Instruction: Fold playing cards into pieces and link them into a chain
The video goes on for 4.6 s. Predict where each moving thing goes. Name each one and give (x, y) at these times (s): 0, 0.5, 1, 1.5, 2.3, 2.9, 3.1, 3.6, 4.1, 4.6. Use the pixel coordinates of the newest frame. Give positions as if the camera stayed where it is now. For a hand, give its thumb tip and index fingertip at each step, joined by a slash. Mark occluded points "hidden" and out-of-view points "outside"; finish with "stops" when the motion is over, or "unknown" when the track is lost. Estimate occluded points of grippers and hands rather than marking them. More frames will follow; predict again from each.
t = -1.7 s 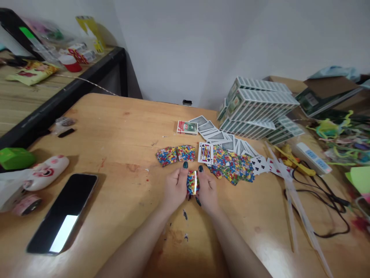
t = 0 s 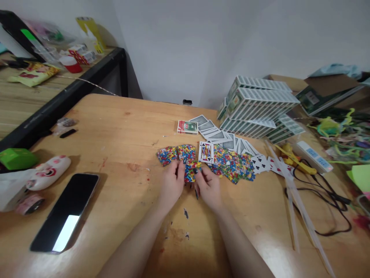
folded card piece with multicolored pattern: (191, 172) (194, 168) (190, 172) (192, 176) (192, 178) (197, 175) (199, 170) (167, 154) (170, 155) (170, 156)
left hand: (182, 164)/(183, 172) (191, 169)/(188, 181) (183, 164)/(185, 172) (186, 165)/(188, 181) (186, 166)/(186, 177) (191, 168)/(186, 183) (195, 170)/(193, 179) (164, 156)/(164, 165) (175, 161)/(173, 148) (174, 163)/(174, 145)
right hand: (195, 171)/(195, 180) (198, 168)/(198, 178) (192, 174)/(192, 186) (197, 169)/(194, 180) (199, 168)/(196, 180) (205, 165)/(205, 182) (210, 163)/(208, 176) (218, 162)/(211, 168) unknown

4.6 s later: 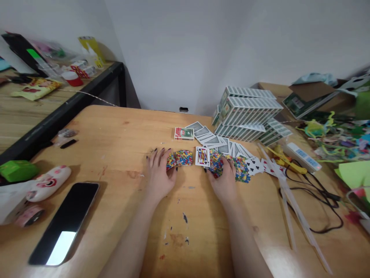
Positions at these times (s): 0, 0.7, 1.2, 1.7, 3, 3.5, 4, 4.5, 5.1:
jack of spades card: (202, 157) (202, 157) (200, 156) (208, 151) (192, 169) (194, 170) (192, 169) stops
nine of spades card: hidden (231, 159) (182, 157) (188, 165) (186, 179) (190, 180) (188, 174) stops
left hand: (172, 168)/(172, 151) (183, 173)/(188, 168) (177, 165)/(175, 167) (179, 168)/(182, 169) (181, 166)/(181, 168) (183, 171)/(184, 167) (183, 170)/(180, 170) stops
right hand: (209, 170)/(221, 157) (242, 168)/(233, 171) (206, 172)/(202, 169) (208, 171)/(207, 159) (200, 173)/(201, 167) (201, 172)/(202, 170) (199, 173)/(197, 170) (199, 172)/(198, 173) (199, 173)/(198, 173)

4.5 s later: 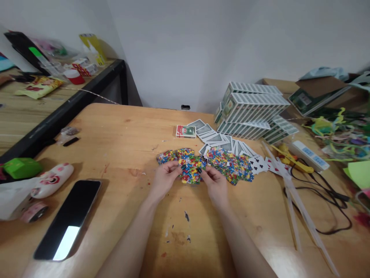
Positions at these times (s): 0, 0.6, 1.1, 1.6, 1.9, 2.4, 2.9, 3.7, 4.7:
jack of spades card: (192, 169) (192, 171) (192, 169) (194, 180) (192, 179) (193, 181) (190, 163) (182, 173) (182, 174)
nine of spades card: (190, 172) (191, 173) (191, 171) (194, 171) (193, 169) (194, 171) (199, 167) (193, 172) (193, 172)
left hand: (185, 168)/(184, 165) (185, 169)/(184, 167) (183, 168)/(183, 165) (186, 178)/(191, 175) (181, 168)/(184, 158) (187, 170)/(188, 169) (195, 174)/(193, 170) (187, 168)/(186, 166) (187, 169)/(187, 164)
right hand: (201, 171)/(200, 172) (201, 171)/(200, 171) (203, 170)/(202, 167) (204, 171)/(202, 160) (204, 170)/(201, 163) (201, 172)/(199, 166) (206, 168)/(205, 167) (199, 172)/(197, 169) (199, 173)/(197, 169)

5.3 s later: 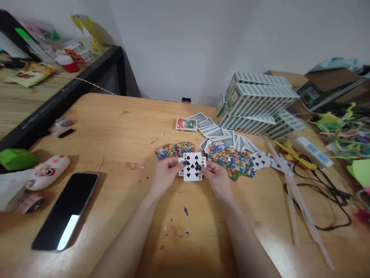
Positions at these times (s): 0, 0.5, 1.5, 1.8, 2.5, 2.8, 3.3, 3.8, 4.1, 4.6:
jack of spades card: (181, 168) (181, 169) (186, 172) (204, 164) (205, 168) (204, 168) (206, 167) (204, 169) (202, 170) (206, 167)
left hand: (187, 163)/(187, 158) (188, 163)/(188, 159) (187, 169)/(190, 164) (192, 171)/(195, 163) (191, 170)/(187, 171) (190, 170)/(183, 172) (189, 168)/(190, 169) (188, 164)/(185, 170) (185, 163)/(182, 172) (188, 164)/(185, 175)
right hand: (199, 167)/(197, 165) (199, 167)/(197, 166) (201, 168)/(201, 168) (199, 168)/(200, 170) (198, 172)/(200, 175) (197, 172)/(200, 176) (201, 171)/(203, 173) (196, 174)/(201, 179) (193, 177)/(197, 178) (198, 171)/(199, 170)

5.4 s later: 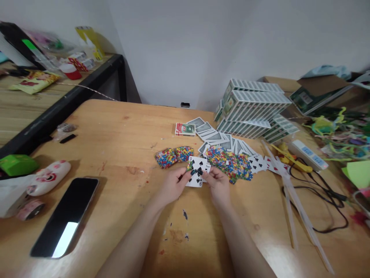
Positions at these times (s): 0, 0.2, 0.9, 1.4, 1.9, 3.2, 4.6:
left hand: (191, 173)/(185, 184) (189, 173)/(182, 184) (189, 172)/(184, 182) (185, 170)/(183, 179) (192, 177)/(190, 186) (195, 181)/(194, 183) (193, 182)/(200, 173)
right hand: (201, 172)/(202, 173) (199, 173)/(200, 174) (198, 173)/(200, 174) (201, 172)/(196, 167) (201, 172)/(197, 168) unknown

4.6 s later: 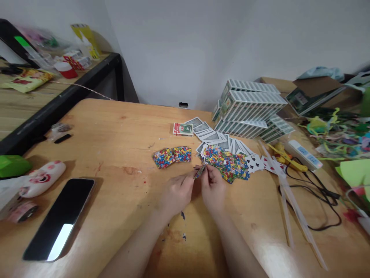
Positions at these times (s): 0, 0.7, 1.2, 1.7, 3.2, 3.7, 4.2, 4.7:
nine of spades card: (199, 172) (200, 175) (193, 168) (199, 169) (187, 167) (194, 174) stops
left hand: (191, 182)/(198, 173) (193, 184)/(200, 175) (186, 175)/(189, 180) (193, 180)/(193, 191) (182, 170)/(181, 177) (190, 173)/(185, 184) (189, 174)/(185, 184) (183, 173)/(182, 181)
right hand: (205, 171)/(202, 167) (205, 173)/(205, 170) (198, 172)/(194, 167) (202, 175)/(200, 170) (198, 172)/(195, 170) (202, 168)/(188, 168) (199, 172)/(193, 178) (193, 177)/(187, 181)

